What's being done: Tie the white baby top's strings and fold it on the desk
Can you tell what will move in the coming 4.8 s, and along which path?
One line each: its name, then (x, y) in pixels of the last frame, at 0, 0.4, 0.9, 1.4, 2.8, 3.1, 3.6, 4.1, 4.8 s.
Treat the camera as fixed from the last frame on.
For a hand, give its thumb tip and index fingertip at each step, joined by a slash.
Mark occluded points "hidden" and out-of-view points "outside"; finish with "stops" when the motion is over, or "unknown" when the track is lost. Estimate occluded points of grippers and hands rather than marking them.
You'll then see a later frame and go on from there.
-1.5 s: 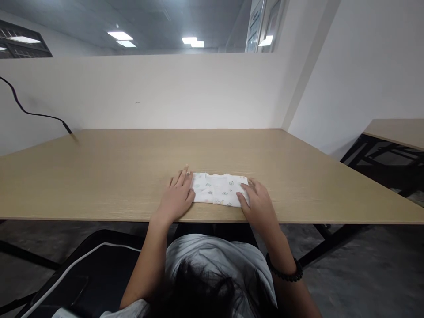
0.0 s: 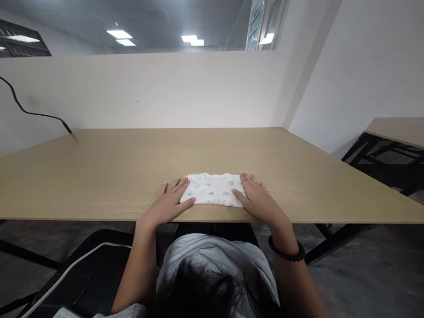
white patterned baby top: (213, 189) (213, 189) (213, 190) (210, 195) (211, 198) (210, 196) (213, 194) (213, 190) (214, 194)
left hand: (194, 199)/(191, 181) (198, 192)/(190, 179) (190, 189)/(195, 178) (189, 181)/(178, 170) (189, 194)/(183, 184) (186, 189)/(178, 180) (213, 239)/(206, 197) (236, 234)/(223, 194) (185, 212)/(168, 194)
right hand: (234, 192)/(239, 178) (233, 192)/(238, 180) (233, 194)/(236, 183) (231, 196)/(232, 184) (231, 197)/(236, 183) (231, 197)/(237, 181) (235, 194)/(244, 181) (221, 197)/(221, 183) (258, 199)/(261, 195)

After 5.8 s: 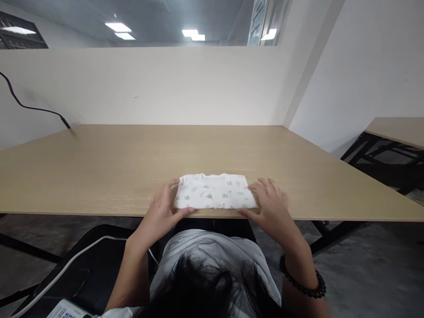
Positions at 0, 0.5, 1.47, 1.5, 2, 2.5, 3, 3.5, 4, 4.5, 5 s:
white patterned baby top: (215, 192) (213, 202) (214, 291) (214, 290) (216, 294) (215, 291) (214, 285) (225, 279) (215, 268) (209, 256) (201, 253)
left hand: (191, 208)/(182, 186) (182, 215)/(202, 209) (190, 267)/(197, 270) (194, 267)/(200, 267) (212, 287)/(214, 285) (217, 280)/(216, 274) (215, 265)/(210, 262) (215, 290)/(219, 288) (219, 261)/(217, 260) (206, 239)/(203, 245) (205, 270)/(209, 246)
right hand: (240, 209)/(247, 193) (244, 216)/(227, 209) (246, 280)/(230, 266) (241, 277)/(226, 263) (222, 284)/(224, 284) (222, 271)/(223, 272) (227, 262)/(230, 264) (227, 253)/(229, 252) (218, 261)/(216, 252) (229, 246)/(230, 247) (217, 272)/(208, 262)

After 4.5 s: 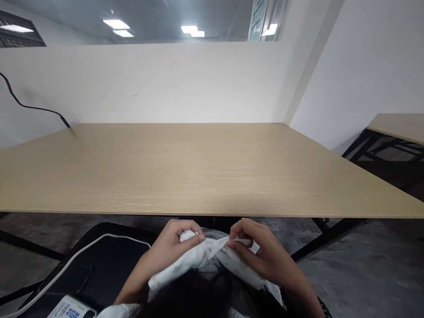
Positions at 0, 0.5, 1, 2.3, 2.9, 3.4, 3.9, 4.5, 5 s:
white patterned baby top: (209, 254) (202, 251) (209, 254) (213, 252) (210, 256) (207, 249) (207, 252) (210, 265) (209, 264)
left hand: (206, 236)/(204, 242) (205, 267)/(210, 244) (199, 241)/(209, 244) (211, 247)/(214, 246) (210, 239)/(208, 249) (172, 223)/(179, 228) (181, 242)/(192, 244) (189, 258)/(199, 233) (188, 245)/(177, 243)
right hand: (229, 244)/(231, 245) (218, 269)/(209, 259) (224, 256)/(210, 248) (217, 243)/(216, 247) (217, 265)/(217, 268) (242, 225)/(233, 228) (231, 248)/(227, 247) (222, 257)/(221, 243) (233, 252)/(226, 233)

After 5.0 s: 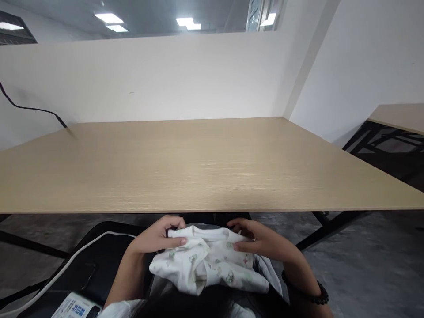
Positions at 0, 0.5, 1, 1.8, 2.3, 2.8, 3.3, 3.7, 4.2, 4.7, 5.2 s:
white patterned baby top: (209, 260) (203, 258) (223, 242) (213, 190) (208, 180) (207, 182) stops
left hand: (188, 242)/(178, 240) (164, 243)/(157, 236) (150, 213)/(151, 219) (201, 165)/(198, 153) (195, 160)/(191, 153) (197, 171)/(190, 169) (201, 171)/(192, 169) (208, 164)/(203, 166) (205, 167)/(202, 168) stops
right hand: (233, 247)/(226, 228) (247, 249)/(235, 248) (308, 242)/(302, 237) (227, 173)/(231, 166) (254, 159)/(257, 158) (206, 174)/(217, 169) (210, 179)/(216, 173) (212, 164)/(217, 164) (205, 171)/(210, 167) (209, 164)/(211, 166) (207, 167)/(208, 166)

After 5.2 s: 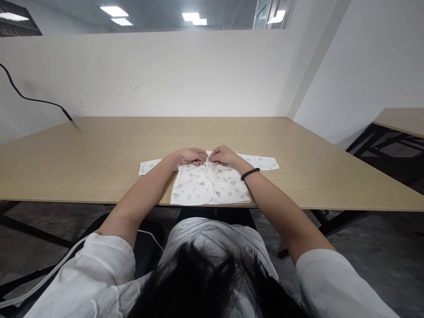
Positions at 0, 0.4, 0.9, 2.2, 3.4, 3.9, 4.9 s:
right hand: (210, 163)/(212, 162) (211, 163)/(214, 163) (211, 162)/(217, 160) (211, 163)/(211, 162) (210, 161)/(214, 161) (209, 172)/(216, 170) (215, 173)/(218, 168)

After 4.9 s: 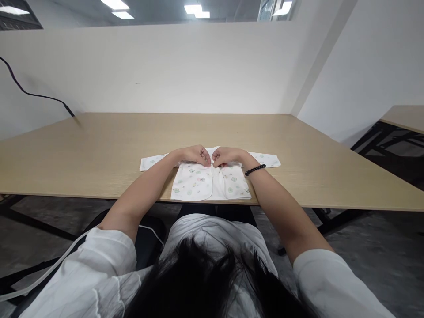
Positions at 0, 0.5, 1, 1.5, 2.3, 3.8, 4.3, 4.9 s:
left hand: (209, 169)/(209, 166) (209, 170)/(207, 167) (209, 169)/(205, 167) (209, 167)/(203, 166) (208, 168)/(204, 165) (213, 181)/(210, 177) (215, 179)/(210, 174) (211, 176)/(205, 174)
right hand: (216, 170)/(219, 165) (214, 170)/(216, 166) (213, 169)/(213, 166) (212, 170)/(213, 167) (212, 171)/(215, 166) (217, 179)/(217, 176) (217, 176)/(216, 173) (215, 174)/(214, 173)

